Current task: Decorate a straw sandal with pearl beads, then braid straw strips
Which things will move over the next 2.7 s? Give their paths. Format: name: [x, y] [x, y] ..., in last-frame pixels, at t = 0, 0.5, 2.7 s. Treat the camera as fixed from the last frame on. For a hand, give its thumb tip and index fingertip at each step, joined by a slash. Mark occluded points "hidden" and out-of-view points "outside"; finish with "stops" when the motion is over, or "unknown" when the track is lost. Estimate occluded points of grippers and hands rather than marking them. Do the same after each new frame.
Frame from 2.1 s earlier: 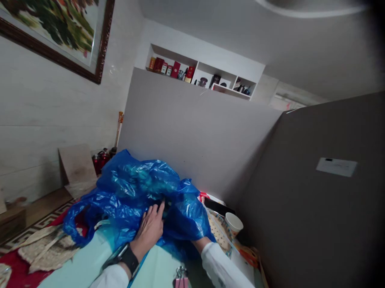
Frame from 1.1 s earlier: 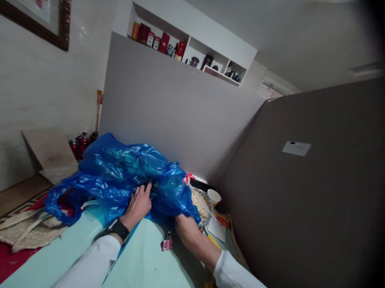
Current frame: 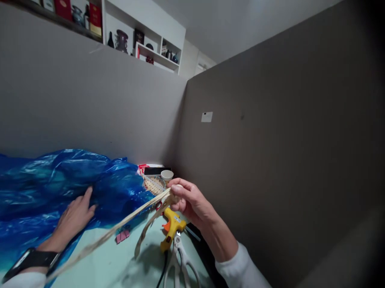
blue plastic bag: [69, 190] [83, 197] [83, 197]
wide straw strip: [120, 225] [144, 222] [151, 203]
left hand: [94, 201]/[95, 190] [155, 219]/[153, 200] [150, 201]/[142, 211]
right hand: [171, 188]/[170, 188] [161, 193]/[160, 195] unknown

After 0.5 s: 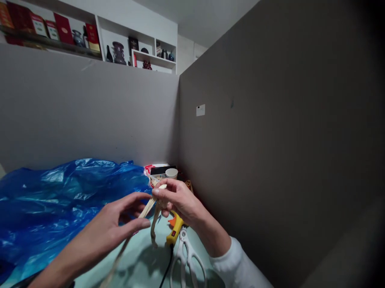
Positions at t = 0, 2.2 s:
wide straw strip: [140, 218] [147, 200]
left hand: [150, 214]/[151, 197] [144, 198]/[140, 208]

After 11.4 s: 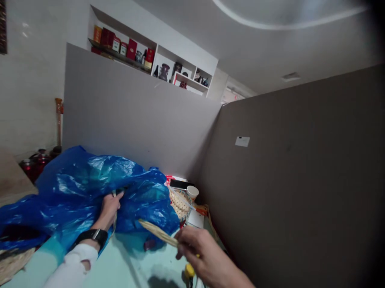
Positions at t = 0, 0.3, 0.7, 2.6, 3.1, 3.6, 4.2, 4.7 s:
blue plastic bag: [96, 192] [99, 195] [107, 195] hidden [94, 199] stops
wide straw strip: [164, 235] [197, 234] [215, 224] [189, 242] [190, 240] [169, 256] [172, 287] [173, 267]
thin straw strip: [115, 216] [111, 224] [142, 208] hidden hidden hidden hidden hidden
left hand: [124, 190]/[122, 190] [126, 187]/[124, 190] [140, 219]/[137, 221] unknown
right hand: [177, 249]/[179, 257] [223, 240]/[223, 254] [238, 242]/[236, 252] [215, 263]/[208, 271] [213, 262]/[204, 273] outside [180, 250]/[177, 254] [185, 249]/[180, 249]

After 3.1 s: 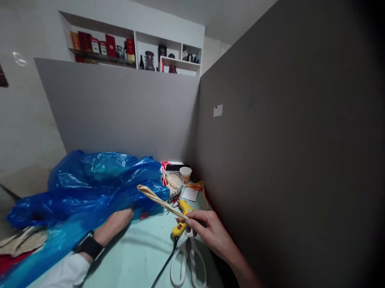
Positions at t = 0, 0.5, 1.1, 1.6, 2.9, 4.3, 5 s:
wide straw strip: [167, 206] [145, 218] [143, 238] [149, 226] [148, 228] [124, 271] [148, 234]
left hand: [138, 203]/[138, 205] [140, 209]/[147, 208] [151, 229]/[151, 243] [153, 231]/[153, 243] [139, 243]/[148, 232] [146, 243]/[145, 263] unknown
right hand: [184, 219]/[180, 229] [158, 240]/[158, 251] [147, 212]/[150, 216] [155, 212]/[155, 213] [162, 211]/[170, 219] [147, 232]/[150, 240] [169, 207]/[170, 210]

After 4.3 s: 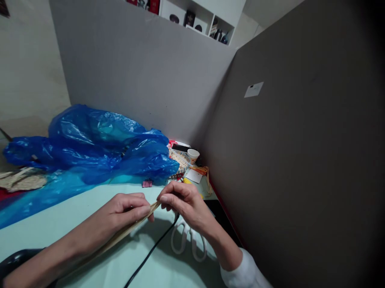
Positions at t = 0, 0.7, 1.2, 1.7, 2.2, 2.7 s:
wide straw strip: [129, 228] [157, 199] [157, 182] [158, 195] [138, 210] [141, 217]
right hand: [158, 196]/[160, 205] [183, 177]/[182, 181] [198, 167]/[195, 171] [192, 171]/[191, 174] [139, 211]/[155, 190] [131, 214]/[143, 208]

